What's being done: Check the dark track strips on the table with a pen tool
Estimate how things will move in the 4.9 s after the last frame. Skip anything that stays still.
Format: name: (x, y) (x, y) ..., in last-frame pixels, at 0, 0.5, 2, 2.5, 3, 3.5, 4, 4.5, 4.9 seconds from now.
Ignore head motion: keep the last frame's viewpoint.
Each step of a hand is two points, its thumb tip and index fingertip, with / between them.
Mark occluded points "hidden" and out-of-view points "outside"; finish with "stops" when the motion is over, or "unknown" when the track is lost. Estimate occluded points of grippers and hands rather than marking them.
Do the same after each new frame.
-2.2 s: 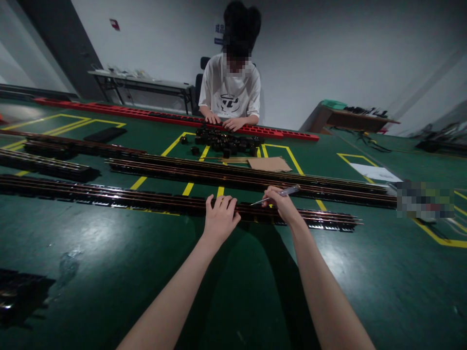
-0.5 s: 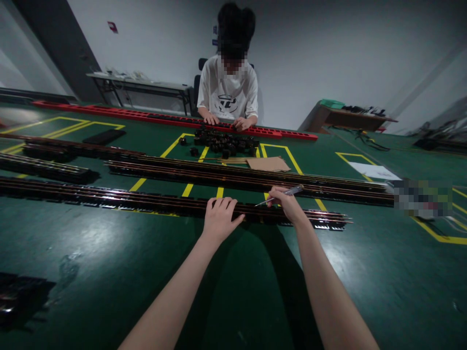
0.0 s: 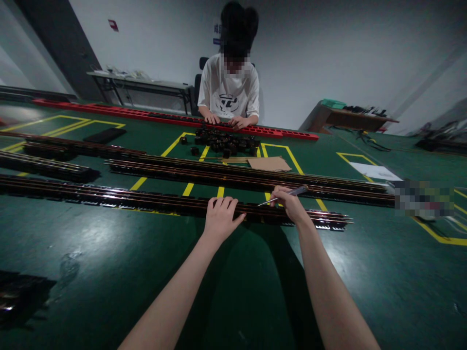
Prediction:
silver pen tool: (286, 194) (285, 196) (273, 196) (276, 195) (279, 194) (283, 195) (286, 195) (281, 195) (281, 195)
dark track strip with copper rails: (185, 205) (184, 206) (178, 204) (175, 204) (175, 204) (175, 204) (175, 204) (171, 203) (167, 203)
right hand: (272, 193)/(275, 200) (271, 192)/(274, 199) (259, 192)/(262, 200) (262, 192)/(265, 200) (265, 191)/(267, 199) (269, 192)/(272, 199) (273, 192)/(276, 199) (267, 191)/(272, 199) (268, 192)/(272, 200)

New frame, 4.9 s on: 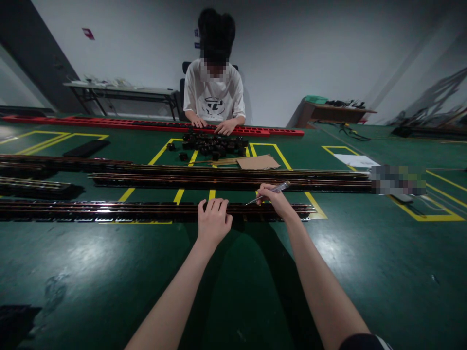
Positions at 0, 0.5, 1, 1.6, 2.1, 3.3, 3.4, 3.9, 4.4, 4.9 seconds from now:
left hand: (227, 211)/(230, 203) (224, 212)/(230, 203) (223, 212)/(230, 203) (237, 213)/(230, 203) (237, 213)/(231, 204) (227, 211)/(230, 202) (226, 211)/(230, 202) (223, 211)/(230, 203) (224, 211)/(232, 203) (234, 213)/(231, 203)

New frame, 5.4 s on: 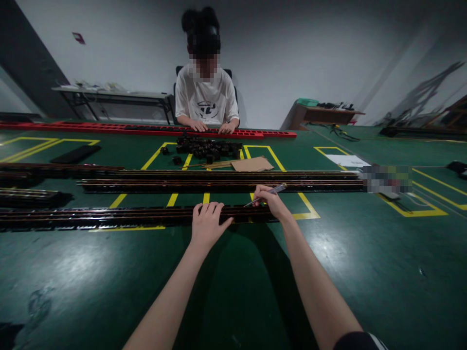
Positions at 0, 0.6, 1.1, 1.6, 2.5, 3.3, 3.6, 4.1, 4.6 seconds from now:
silver pen tool: (268, 194) (267, 194) (270, 193) (271, 193) (269, 192) (269, 193) (271, 193) (277, 194) (281, 192)
dark track strip with copper rails: (142, 217) (140, 216) (135, 217) stops
left hand: (232, 216)/(225, 206) (228, 215)/(225, 206) (223, 214)/(225, 205) (221, 214)/(225, 205) (219, 214)/(224, 205) (231, 216)/(227, 205) (234, 216)/(225, 205) (231, 216)/(224, 205) (227, 215)/(223, 205)
right hand: (256, 195)/(258, 198) (254, 194)/(257, 199) (258, 194)/(260, 199) (259, 194)/(262, 199) (257, 193)/(261, 198) (257, 194)/(259, 199) (259, 193)/(261, 198) (266, 194)/(268, 198) (269, 193)/(270, 199)

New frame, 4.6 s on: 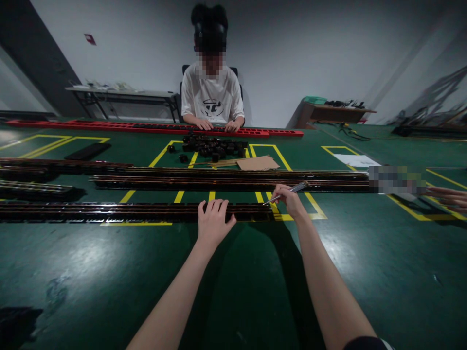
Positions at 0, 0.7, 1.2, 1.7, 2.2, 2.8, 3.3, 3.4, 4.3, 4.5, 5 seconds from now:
silver pen tool: (288, 192) (288, 192) (284, 188) (238, 213) (237, 210) (234, 228) (191, 243) (177, 246) (175, 258) (163, 261) (122, 267)
dark track strip with copper rails: (142, 212) (142, 212) (140, 213) (131, 212) (112, 214) (70, 227) outside outside outside outside outside
left hand: (233, 213)/(229, 203) (233, 213)/(230, 204) (233, 213)/(230, 203) (232, 214)/(230, 204) (232, 217)/(231, 204) (226, 233)/(224, 216) (182, 247)/(184, 225) (167, 253)/(168, 229) (137, 260)/(136, 243) (121, 260)/(123, 243) (46, 267)/(57, 249)
right hand: (276, 192)/(277, 198) (276, 192)/(279, 196) (266, 184)/(267, 189) (229, 203)/(227, 205) (232, 202)/(232, 207) (224, 221)/(228, 219) (181, 236)/(186, 231) (168, 240)/(171, 239) (162, 258)/(162, 243) (148, 259)/(150, 242) (103, 270)/(109, 250)

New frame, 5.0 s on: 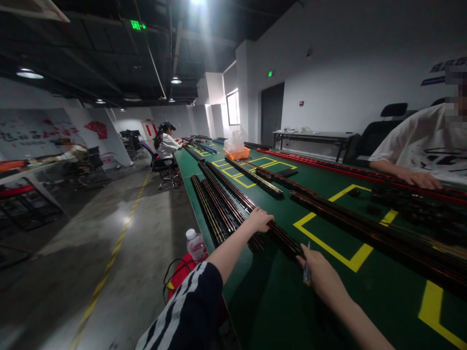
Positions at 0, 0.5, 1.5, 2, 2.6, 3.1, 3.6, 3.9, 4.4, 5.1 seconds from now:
silver pen tool: (306, 267) (296, 260) (287, 269) (287, 271) (336, 288) outside outside outside outside outside
dark track strip with copper rails: (239, 196) (238, 196) (237, 199) (238, 201) (238, 202) (251, 211) stops
dark track strip with copper rails: (392, 245) (392, 245) (392, 245) (392, 245) (392, 245) (392, 245) (392, 245) (392, 245) outside outside
left hand: (269, 229)/(273, 223) (267, 228)/(272, 222) (263, 231)/(266, 225) (264, 228)/(268, 224) (283, 242)/(287, 236) outside (407, 307)/(421, 311) (401, 274)/(402, 260) (402, 258)/(395, 241) (406, 262)/(387, 248)
right hand: (300, 259)/(300, 247) (292, 251)/(290, 244) (283, 255)/(282, 249) (282, 257)/(281, 249) (318, 275)/(312, 264) (459, 343)/(436, 326) outside outside outside outside

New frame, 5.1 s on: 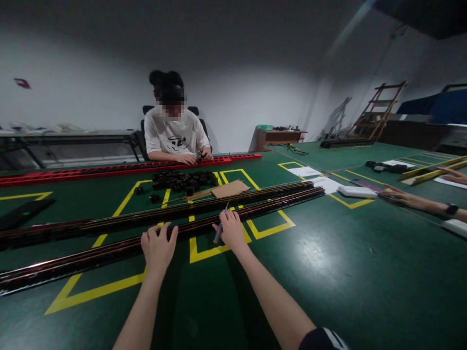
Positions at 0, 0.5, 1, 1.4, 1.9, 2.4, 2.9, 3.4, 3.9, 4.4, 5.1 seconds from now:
silver pen tool: (220, 227) (224, 244) (220, 252) (208, 260) (209, 256) (223, 246) (213, 253) (213, 251) (214, 248) (217, 246) (218, 246)
dark track strip with copper rails: (208, 225) (211, 241) (216, 248) (216, 247) (230, 245) (245, 239) (240, 239) (232, 244) (228, 246) (227, 250) (233, 251)
left hand: (175, 228)/(168, 224) (181, 245)/(173, 238) (182, 254)/(172, 247) (187, 253)/(177, 247) (191, 253)/(182, 245) (155, 258)/(148, 249) (150, 258)/(144, 252) (152, 257)/(145, 250) (154, 256)/(149, 249) (158, 257)/(151, 251) (120, 266)/(113, 259)
right hand: (214, 224)/(218, 217) (219, 235)/(223, 231) (212, 244)/(217, 242) (202, 253)/(203, 250) (203, 253)/(205, 247) (218, 242)/(220, 239) (207, 249)/(210, 246) (206, 247)/(210, 244) (205, 244)/(211, 241) (209, 241)/(215, 242) (211, 241)/(216, 241)

